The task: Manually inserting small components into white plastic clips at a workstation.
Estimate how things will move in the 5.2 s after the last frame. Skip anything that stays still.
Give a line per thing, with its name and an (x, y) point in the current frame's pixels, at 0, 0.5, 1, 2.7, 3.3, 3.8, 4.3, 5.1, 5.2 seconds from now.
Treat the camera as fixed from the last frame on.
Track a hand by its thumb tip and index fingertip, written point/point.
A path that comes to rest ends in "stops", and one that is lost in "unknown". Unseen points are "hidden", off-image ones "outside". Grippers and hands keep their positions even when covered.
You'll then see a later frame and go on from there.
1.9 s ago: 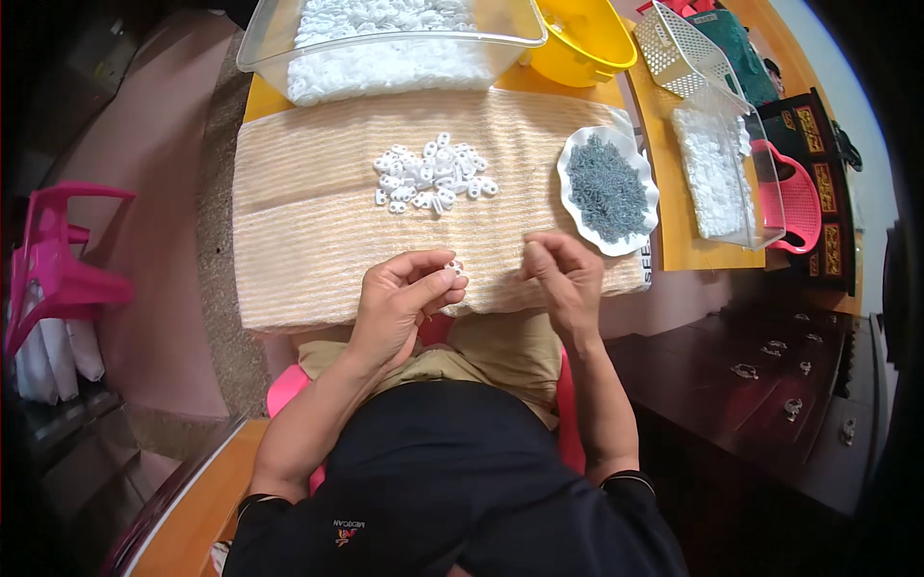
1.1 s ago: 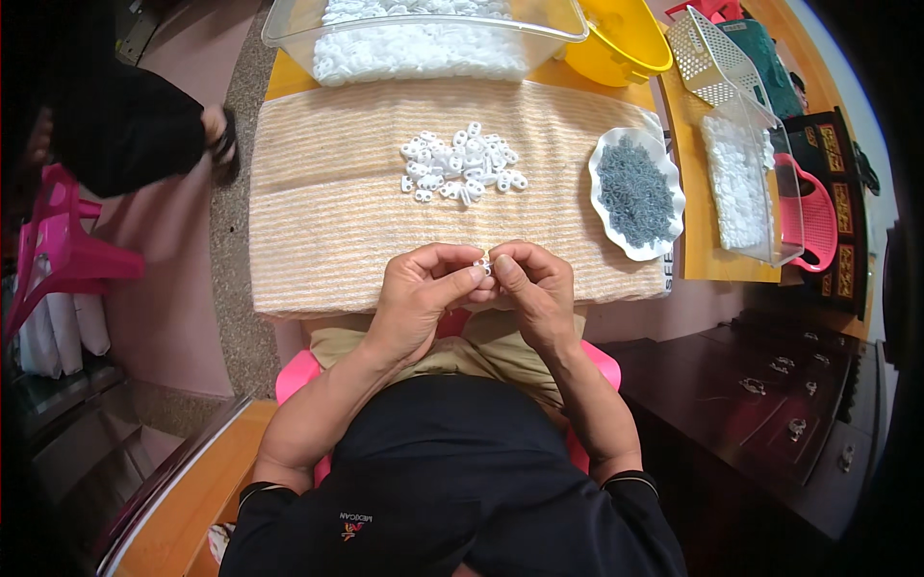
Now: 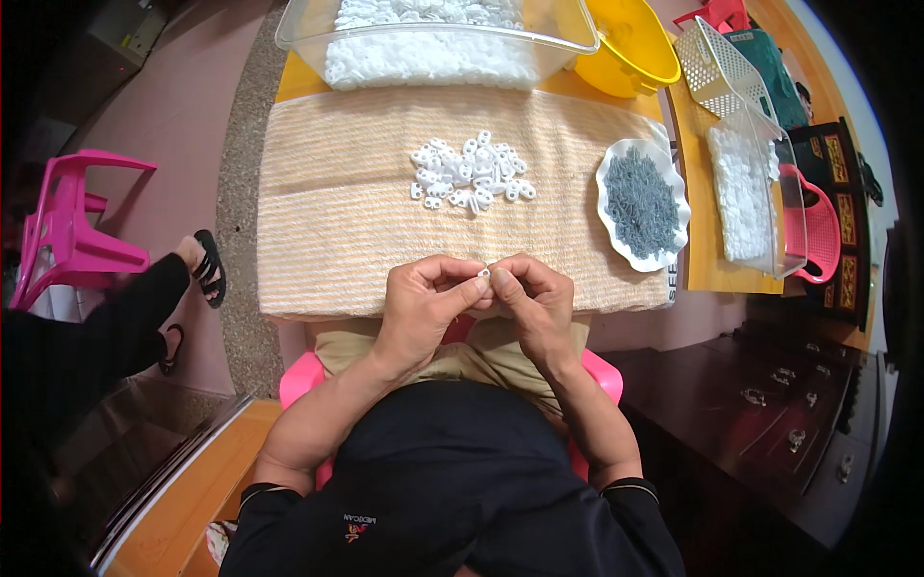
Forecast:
white plastic clip piece: (484, 274) (479, 266) (476, 258) (470, 255) hidden hidden (479, 247) (465, 247) (459, 242)
white plastic clip piece: hidden hidden (514, 192) (507, 228) hidden hidden hidden hidden (499, 233)
left hand: (481, 280)/(483, 269) (477, 272)/(481, 262) (470, 265)/(471, 254) (463, 262)/(464, 250) (475, 256)/(479, 246) (474, 248)/(475, 238) (473, 248)/(476, 236) (457, 251)/(460, 242) (453, 245)/(458, 237)
right hand: (498, 272)/(489, 276) (493, 265)/(482, 264) (519, 206)/(522, 184) (515, 240)/(509, 221) (531, 246)/(515, 232) (534, 242)/(524, 232) (537, 248)/(522, 232) (517, 250)/(510, 222) (507, 249)/(502, 222)

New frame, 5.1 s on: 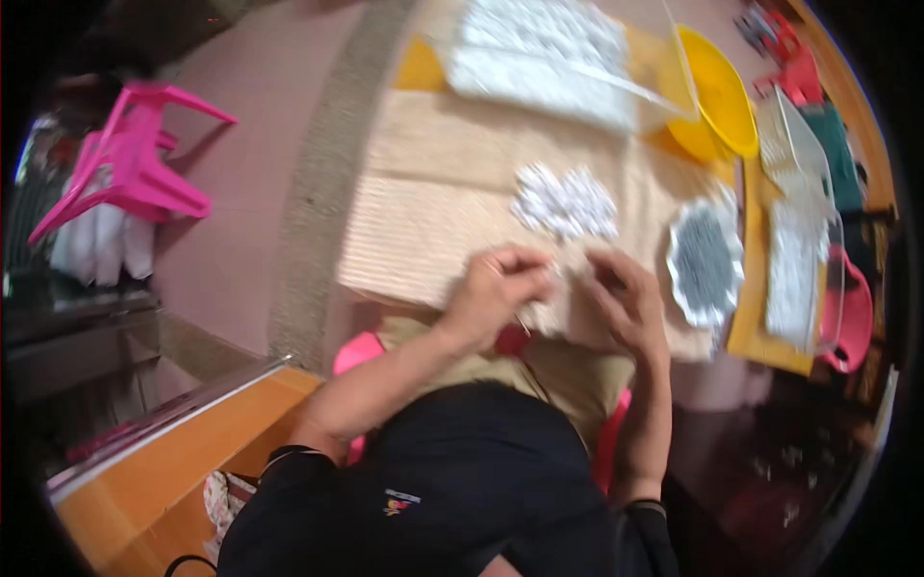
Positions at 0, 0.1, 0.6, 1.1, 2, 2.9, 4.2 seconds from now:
white plastic clip piece: hidden (584, 266) (578, 277) (577, 278) (570, 282) (573, 284) hidden
left hand: (548, 273)/(550, 266) (546, 268)/(550, 261) (549, 278)/(552, 269) (551, 279)/(555, 270) (555, 281)/(557, 276) (557, 281)/(560, 272) (564, 304)/(562, 299)
right hand: (595, 285)/(595, 259) (588, 282)/(589, 257) (578, 292)/(576, 263) (576, 293)/(574, 263) (573, 298)/(568, 267) (574, 301)/(569, 270) (690, 235)/(691, 223)

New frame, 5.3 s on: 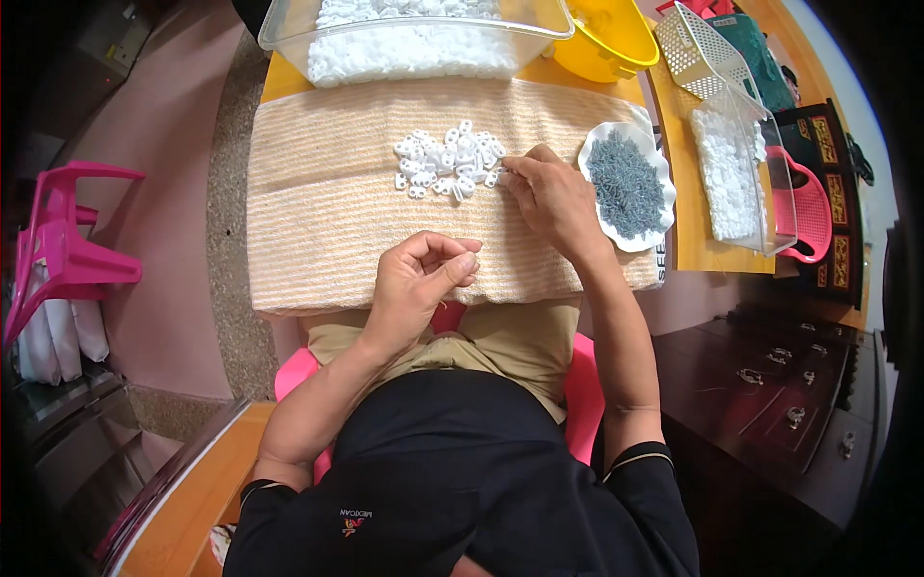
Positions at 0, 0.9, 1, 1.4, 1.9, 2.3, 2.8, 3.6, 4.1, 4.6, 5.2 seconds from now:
white plastic clip piece: (505, 170) (502, 232) (501, 241) (498, 246) (493, 252) (490, 256) (492, 258) (517, 282) hidden hidden (430, 219)
left hand: (467, 257)/(467, 254) (497, 224)/(496, 213) (499, 228)/(501, 223) (488, 234)/(490, 240) (485, 253)/(485, 245) (492, 261)/(492, 249) (498, 261)/(494, 250) (517, 280)/(510, 276) (448, 218)/(448, 209) (26, 230)/(28, 221) (420, 230)/(424, 203)
right hand: (514, 176)/(513, 170) (500, 237)/(492, 225) (506, 240)/(500, 228) (592, 244)/(600, 230) (602, 237)/(610, 222) (605, 237)/(612, 226) (603, 241)/(608, 234) (531, 288)/(529, 279) (537, 275)/(531, 265) (537, 281)/(531, 279) (533, 258)/(525, 253)

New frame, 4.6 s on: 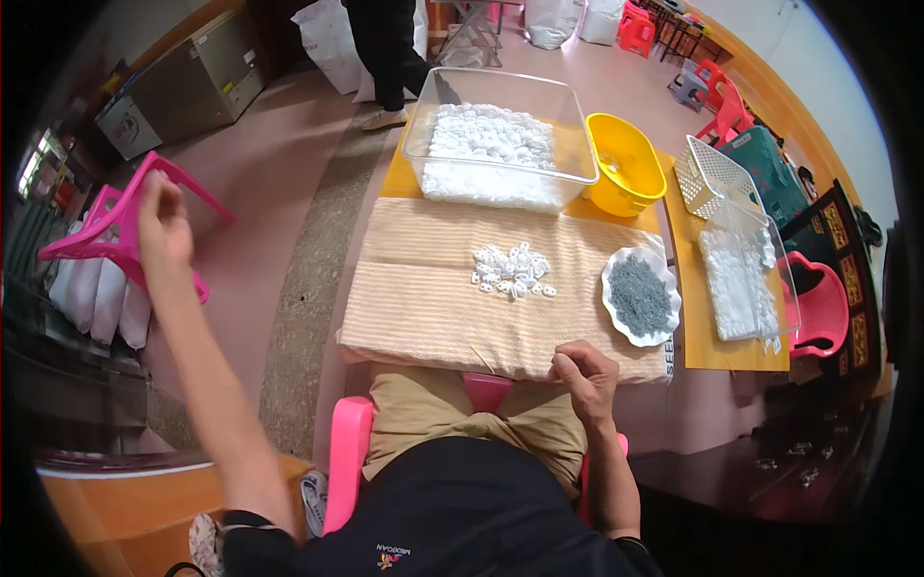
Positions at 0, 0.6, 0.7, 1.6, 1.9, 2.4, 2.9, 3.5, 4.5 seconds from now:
white plastic clip piece: hidden (486, 298) (501, 310) (510, 328) (513, 334) (514, 339) (512, 336) (506, 333) (503, 330)
left hand: (147, 194)/(149, 189) (479, 304)/(483, 288) (492, 314)/(495, 301) unknown
right hand: (559, 357)/(554, 356) (555, 335)/(550, 332) (551, 327)/(546, 323) (527, 337)/(522, 335) (525, 339)/(519, 339) (523, 343)/(518, 344) (524, 339)/(517, 336) (545, 292)/(547, 285) (549, 304)/(544, 293)

